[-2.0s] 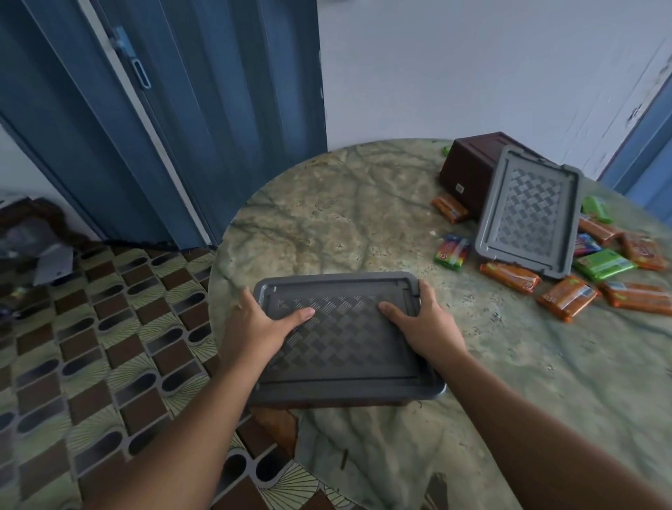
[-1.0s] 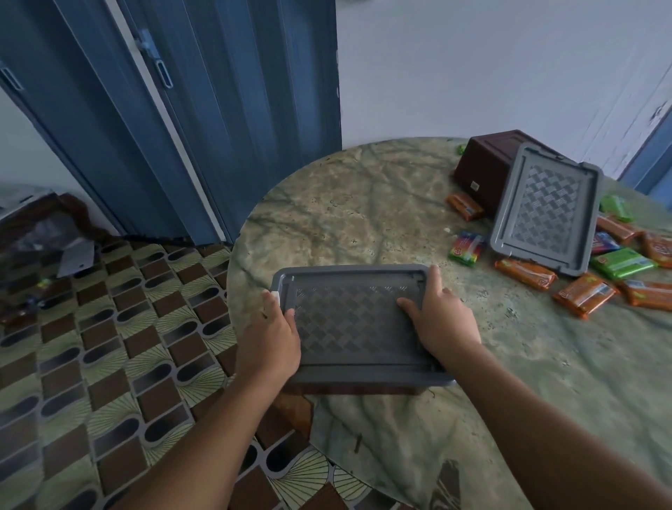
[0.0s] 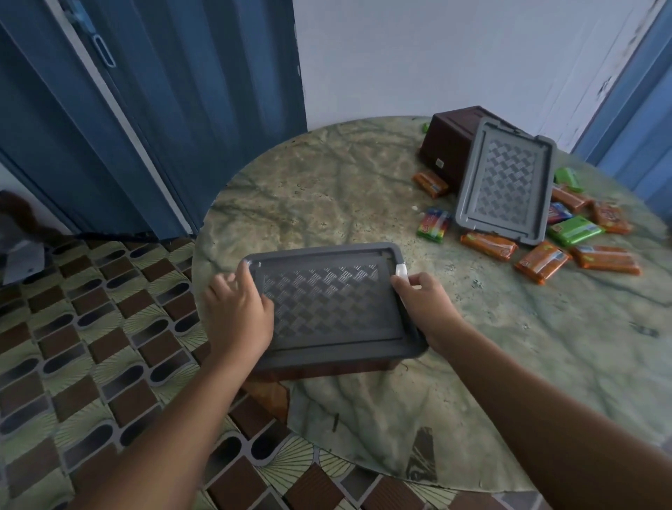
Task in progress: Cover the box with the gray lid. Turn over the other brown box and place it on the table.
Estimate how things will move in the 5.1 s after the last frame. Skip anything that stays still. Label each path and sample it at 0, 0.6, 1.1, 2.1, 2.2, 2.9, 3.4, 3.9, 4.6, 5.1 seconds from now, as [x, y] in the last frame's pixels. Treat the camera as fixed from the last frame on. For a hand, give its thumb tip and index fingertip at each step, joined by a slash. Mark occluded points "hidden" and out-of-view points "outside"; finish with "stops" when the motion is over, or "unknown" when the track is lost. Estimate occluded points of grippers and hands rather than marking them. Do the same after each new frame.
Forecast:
gray plastic lid: [328, 307] [306, 308] stops
gray plastic lid: [507, 181] [507, 181] [507, 181] [509, 185] [511, 186] [520, 338] [509, 378] [490, 374] stops
brown plastic box: [452, 142] [452, 142] [452, 142] [452, 142] [452, 142] [452, 142] [452, 142] [452, 142] [452, 142] [450, 161]
left hand: [262, 299]/[241, 268] [471, 231]/[471, 239] [502, 227]/[487, 239] [475, 195]/[454, 233] [474, 193]/[443, 231] [520, 330]/[435, 351] [494, 371]/[415, 375] [511, 287]/[517, 296] [542, 160]/[529, 191] [498, 128]/[478, 171]
right hand: [395, 272]/[400, 282] [509, 233]/[512, 242] [547, 206]/[546, 195] [524, 144]/[526, 137] [529, 147]/[530, 146] [543, 300]/[552, 295] [543, 340]/[545, 328] [554, 256]/[552, 261] [567, 167]/[558, 165] [521, 125]/[512, 129]

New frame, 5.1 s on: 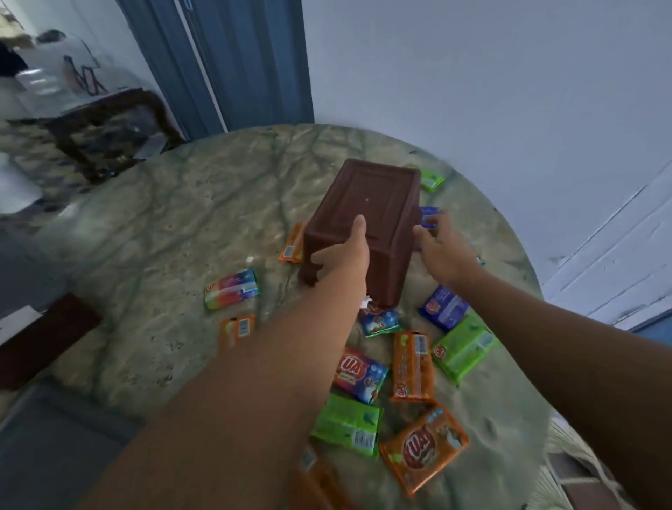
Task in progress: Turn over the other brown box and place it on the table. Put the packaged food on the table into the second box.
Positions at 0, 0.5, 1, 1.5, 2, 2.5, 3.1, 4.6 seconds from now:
brown plastic box: [364, 226] [362, 233] [352, 228] [265, 336] [226, 421] outside outside outside
left hand: [357, 215]/[324, 258] [317, 233]/[304, 241] [291, 226]/[321, 229] [128, 299]/[161, 315] [56, 455]/[74, 452] outside outside [143, 471]/[125, 439]
right hand: [411, 227]/[422, 226] [432, 172]/[406, 193] [443, 184]/[417, 212] [420, 277]/[362, 294] [342, 379]/[331, 394] [253, 469]/[277, 459] outside [341, 480]/[378, 454]

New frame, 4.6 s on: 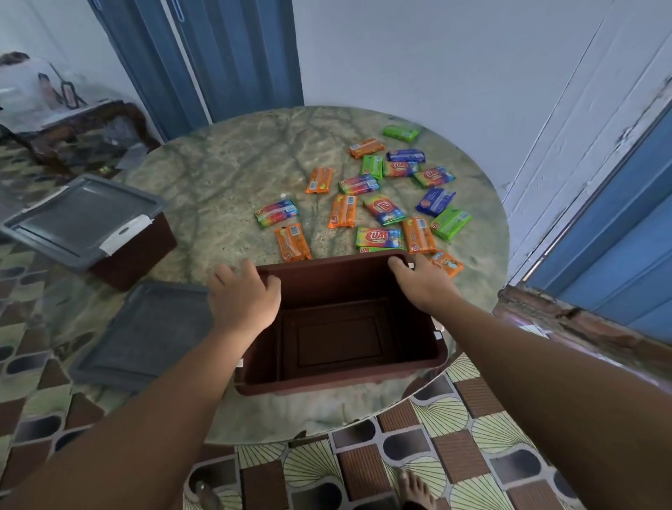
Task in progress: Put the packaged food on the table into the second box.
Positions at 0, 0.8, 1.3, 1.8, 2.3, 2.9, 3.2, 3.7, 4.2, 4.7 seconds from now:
orange snack packet: [318, 274] [318, 274] [323, 269] [328, 261] [327, 263] [327, 251] [313, 210] [298, 230] [324, 319] [319, 307]
orange snack packet: hidden hidden hidden [366, 267] [365, 261] [364, 247] [345, 200] [339, 238] [352, 314] [345, 300]
left hand: [267, 278]/[247, 269] [317, 246]/[308, 248] [313, 274]/[316, 265] [328, 274]/[321, 255] [311, 264]/[321, 253] [325, 273]/[317, 245] [323, 232]/[301, 210] [310, 252]/[286, 222] [320, 336]/[320, 300] [311, 311]/[315, 290]
right hand: [393, 257]/[408, 263] [383, 263]/[372, 251] [377, 271]/[368, 248] [375, 266]/[362, 256] [372, 269]/[358, 242] [368, 263]/[365, 238] [335, 217]/[353, 198] [327, 260]/[346, 219] [358, 332]/[349, 293] [353, 305]/[347, 291]

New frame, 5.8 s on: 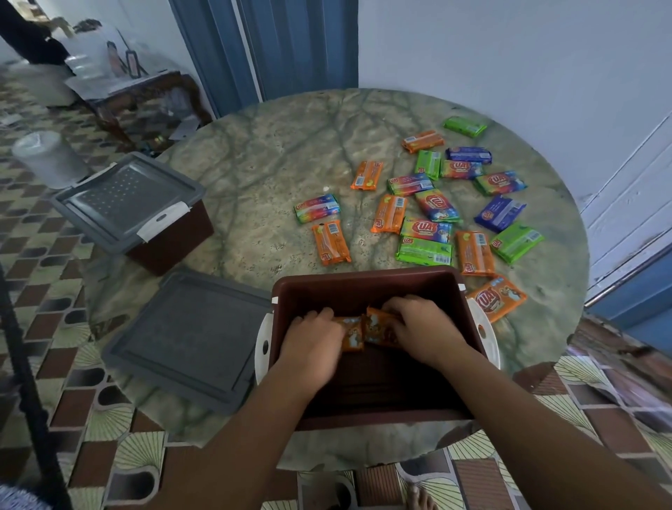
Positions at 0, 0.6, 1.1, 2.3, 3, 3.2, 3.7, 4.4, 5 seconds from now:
orange snack packet: [382, 327] [392, 349] [387, 350] [385, 330] stops
orange snack packet: [497, 299] [497, 299] [497, 299] [497, 299] [481, 299] [468, 279] [466, 264] [414, 213] [391, 359]
green snack packet: [424, 251] [424, 251] [424, 251] [424, 251] [424, 251] [455, 246] [446, 251] [377, 201] [363, 363]
left hand: [336, 335]/[343, 327] [335, 336]/[341, 328] [335, 340]/[345, 320] [380, 251]/[370, 261] [430, 256]/[434, 239] [421, 267]/[436, 240] [425, 268]/[432, 244] [385, 225]/[355, 199] [357, 371]/[354, 341]
right hand: [391, 320]/[383, 307] [394, 337]/[390, 311] [401, 359]/[392, 322] [421, 223]/[417, 221] [494, 321]/[468, 278] [466, 300]/[464, 261] [459, 288]/[466, 253] [397, 236]/[430, 211] [390, 385]/[386, 322]

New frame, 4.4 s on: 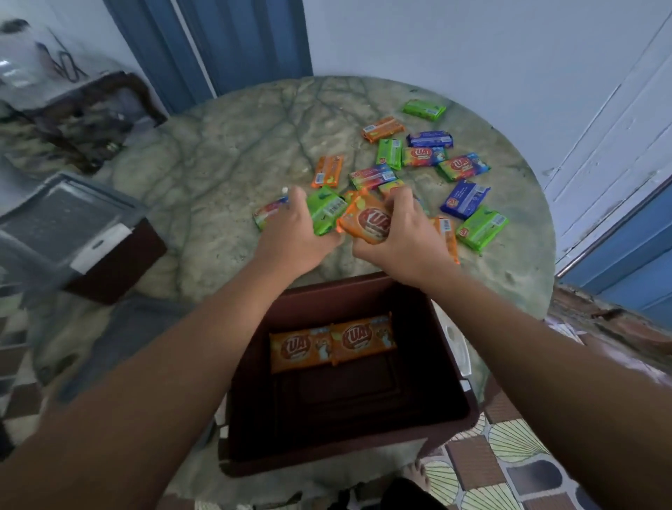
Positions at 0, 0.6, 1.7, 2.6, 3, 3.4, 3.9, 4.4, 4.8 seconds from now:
brown plastic box: [346, 373] [346, 373] [346, 373] [346, 373] [346, 373] [346, 373] [350, 321] [345, 315] [343, 313]
orange snack packet: [366, 219] [361, 372] [357, 374] [360, 378] [370, 327] stops
green snack packet: [324, 209] [335, 377] [328, 377] [327, 383] [316, 343] stops
left hand: [342, 230]/[308, 205] [325, 390]/[321, 357] [320, 400]/[325, 345] [321, 401]/[326, 355] [312, 339]/[298, 311] [306, 302]/[273, 306] [306, 266]/[280, 268] [303, 245]/[282, 269] [262, 215]/[258, 224]
right hand: [354, 243]/[386, 212] [364, 398]/[355, 331] [367, 396]/[346, 339] [367, 398]/[349, 348] [338, 336]/[340, 313] [346, 299]/[350, 278] [344, 261]/[348, 246] [327, 250]/[349, 248] [290, 218]/[308, 219]

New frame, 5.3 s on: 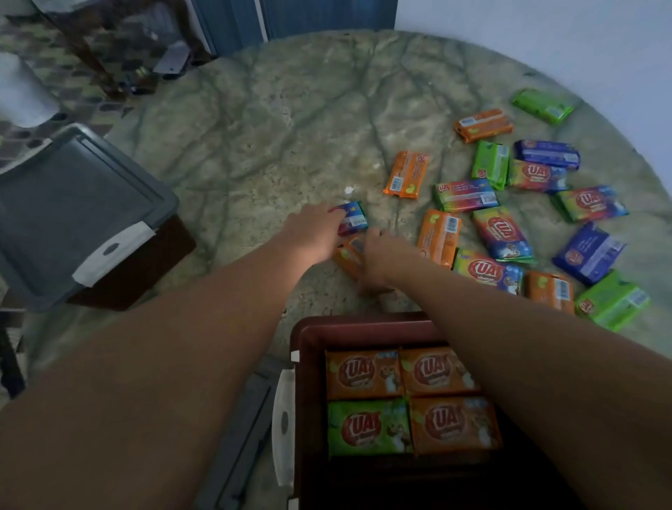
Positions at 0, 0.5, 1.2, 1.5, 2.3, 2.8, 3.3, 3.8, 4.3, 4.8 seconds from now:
rainbow snack packet: [351, 218] [345, 228] [380, 307] [393, 386] [398, 379] [392, 380] stops
orange snack packet: [352, 256] [361, 254] [445, 316] [438, 382] [426, 375] [426, 374] [428, 371] [427, 373] [449, 373] [440, 380]
left hand: [344, 232]/[340, 215] [346, 243]/[336, 215] [393, 344]/[361, 286] [394, 411]/[389, 353] [397, 383]/[390, 361] [391, 382]/[385, 355] [385, 393]/[387, 354] stops
right hand: [361, 281]/[374, 234] [361, 276]/[381, 232] [427, 361]/[471, 306] [448, 414]/[443, 349] [437, 404]/[429, 342] [436, 407]/[427, 343] [442, 380]/[430, 352] [443, 368]/[430, 340] [445, 389]/[460, 371] [438, 403]/[443, 336]

